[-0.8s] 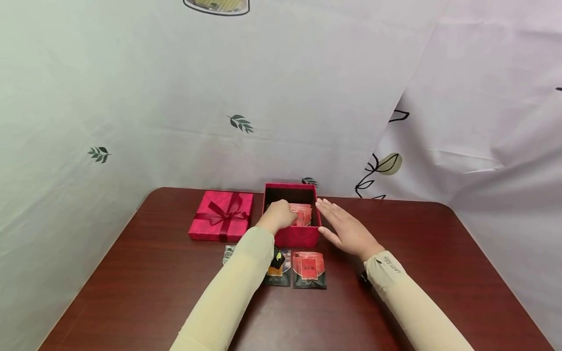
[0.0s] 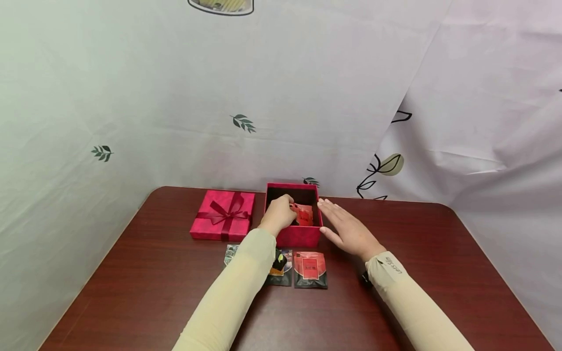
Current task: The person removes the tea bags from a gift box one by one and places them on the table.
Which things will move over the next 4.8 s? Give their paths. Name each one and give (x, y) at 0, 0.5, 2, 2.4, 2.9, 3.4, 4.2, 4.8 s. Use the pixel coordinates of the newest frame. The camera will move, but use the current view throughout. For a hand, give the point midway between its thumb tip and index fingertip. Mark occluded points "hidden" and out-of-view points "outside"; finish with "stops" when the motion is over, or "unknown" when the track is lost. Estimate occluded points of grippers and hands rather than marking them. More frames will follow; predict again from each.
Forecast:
red and black tea bag: (303, 216) (302, 215) (296, 203) (289, 208) (268, 235) (245, 260) (237, 289) (235, 296)
left hand: (290, 208) (291, 208) (280, 199) (270, 207) (244, 233) (222, 258) (215, 285) (210, 289)

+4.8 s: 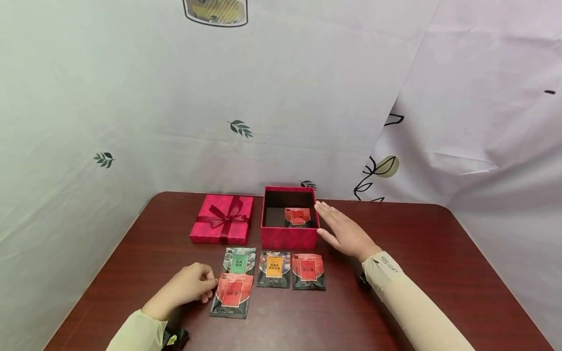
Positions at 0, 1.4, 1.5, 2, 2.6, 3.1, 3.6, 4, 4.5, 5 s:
red and black tea bag: (298, 218) (298, 218) (298, 218) (298, 218) (298, 218) (297, 216) (298, 213) (298, 211) (296, 209) (296, 206)
left hand: (209, 290) (267, 213) (272, 211) (283, 203) (287, 207) (289, 207) (291, 210) (291, 208) (287, 203) (285, 198)

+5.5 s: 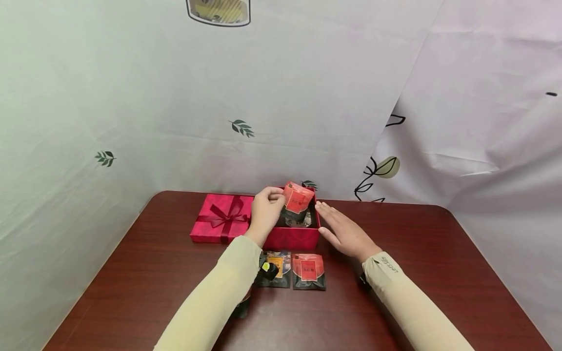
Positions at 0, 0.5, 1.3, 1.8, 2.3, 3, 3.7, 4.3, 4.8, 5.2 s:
red and black tea bag: (296, 202) (290, 207) (283, 242) (278, 261) (275, 266) (273, 280) (271, 299) stops
left hand: (279, 195) (273, 200) (267, 232) (262, 251) (258, 259) (254, 276) (253, 295) (251, 299) (256, 286) (264, 259)

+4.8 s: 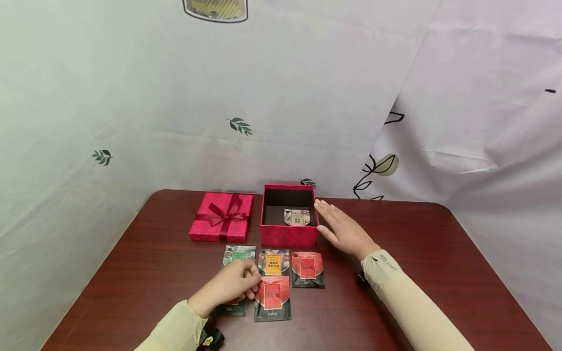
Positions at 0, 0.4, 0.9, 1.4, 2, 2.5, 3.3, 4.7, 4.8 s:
beige and black tea bag: (297, 218) (297, 218) (297, 218) (297, 218) (297, 218) (297, 218) (299, 214) (299, 202) (299, 200)
left hand: (255, 284) (263, 257) (279, 224) (285, 208) (289, 208) (288, 207) (291, 209) (285, 194) (284, 193)

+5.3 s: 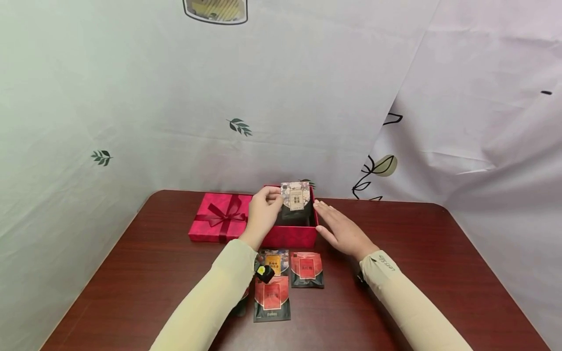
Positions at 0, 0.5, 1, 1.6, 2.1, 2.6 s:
beige and black tea bag: (295, 201) (297, 209) (304, 236) (306, 264) (308, 283) (309, 296)
left hand: (278, 195) (277, 205) (283, 232) (288, 260) (290, 277) (291, 288)

